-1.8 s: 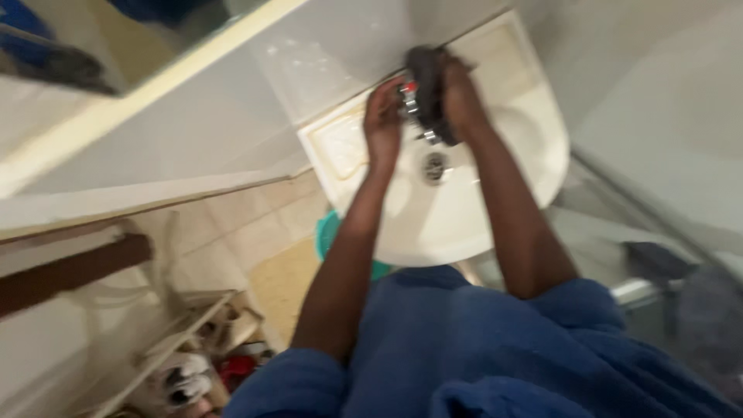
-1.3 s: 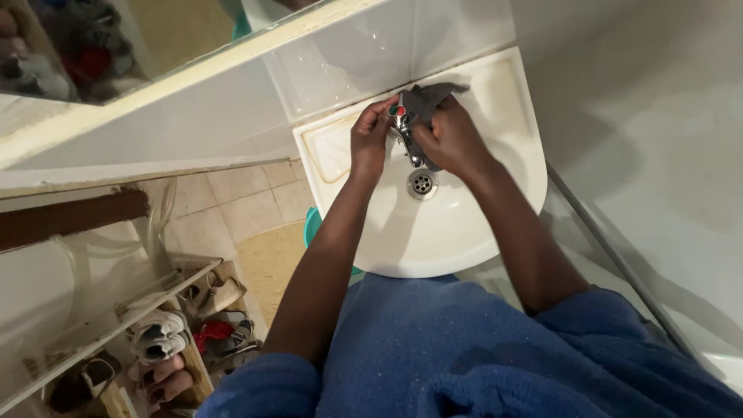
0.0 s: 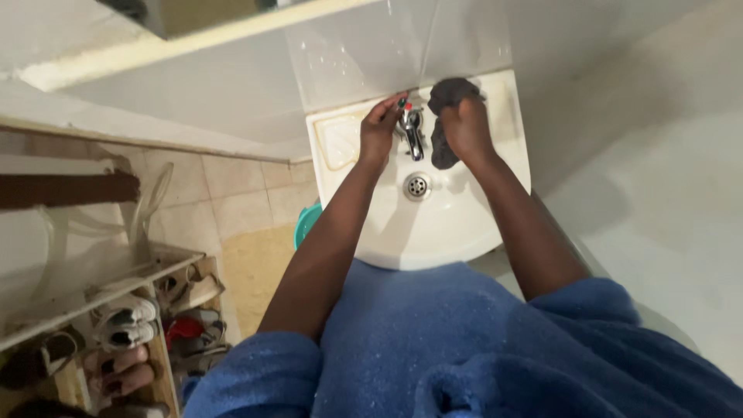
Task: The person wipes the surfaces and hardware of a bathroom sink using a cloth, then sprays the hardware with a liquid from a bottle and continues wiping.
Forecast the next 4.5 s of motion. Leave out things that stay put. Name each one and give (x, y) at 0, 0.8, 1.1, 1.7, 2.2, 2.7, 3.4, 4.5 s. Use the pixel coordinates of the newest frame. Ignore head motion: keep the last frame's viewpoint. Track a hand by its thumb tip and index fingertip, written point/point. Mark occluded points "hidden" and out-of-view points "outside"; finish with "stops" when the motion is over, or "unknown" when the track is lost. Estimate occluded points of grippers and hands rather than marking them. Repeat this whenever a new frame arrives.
dark grey cloth: (448, 107) (408, 101) (400, 98) (420, 120) (433, 139) (420, 95) (423, 129) (408, 101)
left hand: (400, 106)/(404, 94) (382, 105)/(390, 100) (360, 97)/(385, 101) (391, 106)/(393, 92) (393, 107)/(394, 98) (390, 103)/(395, 95) (385, 94)/(390, 86) (367, 77)/(391, 94)
right hand: (444, 105)/(436, 94) (392, 138)/(396, 122) (393, 141)/(394, 132) (414, 107)/(409, 98) (433, 117)/(429, 109) (409, 127)/(409, 117) (421, 105)/(419, 104) (396, 132)/(395, 119)

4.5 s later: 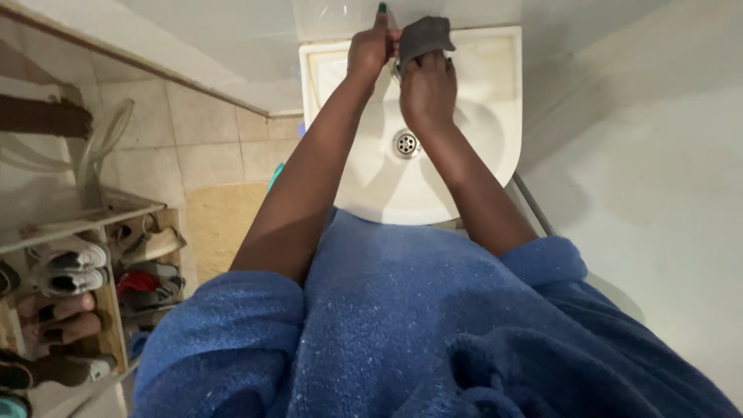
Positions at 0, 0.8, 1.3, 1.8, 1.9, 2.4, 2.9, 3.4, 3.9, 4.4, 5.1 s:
dark grey cloth: (425, 41) (457, 134) (445, 113) (425, 118) (421, 121) (413, 128) (420, 54) (432, 115) (426, 143) (409, 89) (412, 92)
left hand: (382, 13)/(404, 37) (405, 36)/(410, 31) (408, 39)/(412, 32) (410, 40)/(415, 39) (410, 39)/(414, 37) (409, 44)/(411, 39) (407, 45)/(411, 38) (403, 44)/(407, 37) (390, 127)/(402, 110) (400, 57)/(379, 42) (404, 69)/(360, 20)
right hand: (408, 74)/(408, 60) (447, 106)/(455, 101) (447, 86)/(449, 66) (417, 64)/(416, 65) (412, 61)/(417, 55) (414, 61)/(420, 48) (410, 56)/(420, 51) (448, 83)/(451, 73) (429, 113)/(414, 104) (419, 65)/(413, 46) (434, 58)/(414, 48)

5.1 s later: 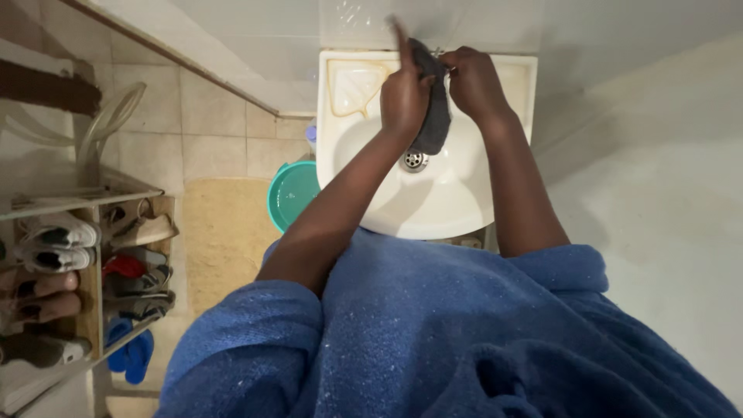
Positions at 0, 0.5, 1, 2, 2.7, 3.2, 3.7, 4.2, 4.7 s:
dark grey cloth: (433, 102) (429, 116) (424, 107) (426, 101) (426, 101) (433, 106) (437, 105) (429, 105) (423, 113)
left hand: (428, 79)/(391, 26) (425, 78)/(434, 30) (411, 70)/(391, 43) (410, 61)/(400, 50) (415, 63)/(400, 65) (421, 81)/(396, 39) (432, 76)/(390, 33) (428, 63)/(420, 33) (406, 91)/(389, 70)
right hand: (459, 71)/(440, 59) (445, 69)/(439, 70) (449, 67)/(438, 58) (446, 61)/(440, 58) (448, 58)/(443, 58) (450, 60)/(449, 59) (451, 62)/(451, 64) (445, 59)/(449, 60) (443, 62)/(433, 61)

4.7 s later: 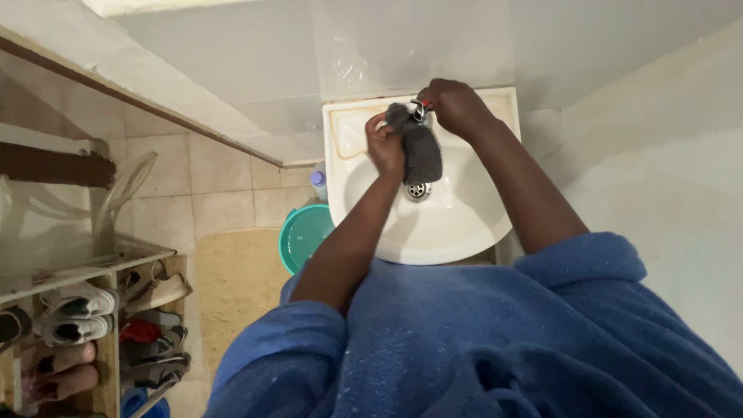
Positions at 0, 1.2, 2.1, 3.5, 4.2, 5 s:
dark grey cloth: (419, 147) (422, 147) (426, 145) (440, 173) (440, 135) (410, 155)
left hand: (402, 130)/(385, 113) (425, 119)/(416, 90) (423, 118)/(421, 87) (432, 167)/(439, 149) (405, 166)/(400, 171) (419, 255)/(433, 244)
right hand: (433, 103)/(424, 103) (438, 118)/(427, 99) (449, 119)/(444, 106) (462, 169)/(461, 174) (421, 147)/(428, 131) (422, 138)/(426, 131)

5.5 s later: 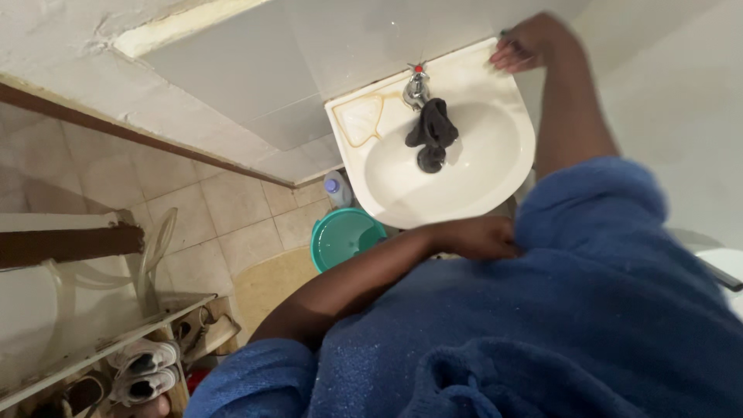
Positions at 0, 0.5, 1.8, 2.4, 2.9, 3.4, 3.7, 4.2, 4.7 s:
left hand: (515, 259)/(519, 264) (526, 289)/(527, 293) (413, 87)/(405, 96) (420, 90)/(397, 92) (425, 90)/(401, 92) (427, 85)/(401, 92) (426, 85)/(401, 94) (415, 90)/(385, 101) (426, 80)/(400, 93)
right hand: (501, 40)/(497, 53) (444, 111)/(443, 115) (465, 99)/(462, 96) (442, 85)/(432, 64) (436, 82)/(424, 78) (451, 97)/(443, 87) (439, 79)/(424, 78) (416, 84)/(405, 81) (435, 81)/(422, 76)

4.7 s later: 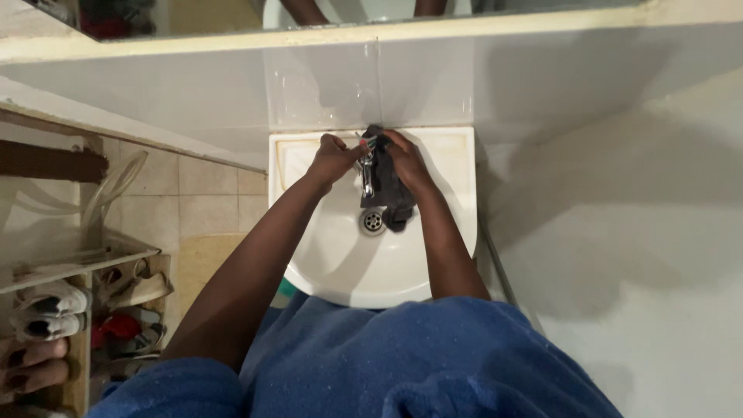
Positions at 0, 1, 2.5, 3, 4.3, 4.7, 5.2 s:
dark grey cloth: (389, 186) (388, 190) (366, 210) (323, 231) (355, 173) stops
left hand: (367, 148)/(341, 148) (366, 151)/(341, 148) (364, 148)/(341, 141) (320, 218)/(317, 215) (358, 167)/(374, 163) (366, 181)/(386, 183) (352, 167)/(373, 167)
right hand: (386, 148)/(378, 136) (392, 156)/(385, 141) (380, 193)/(384, 176) (327, 238)/(313, 219) (332, 216)/(347, 195) (352, 214)/(356, 209) (330, 218)/(338, 207)

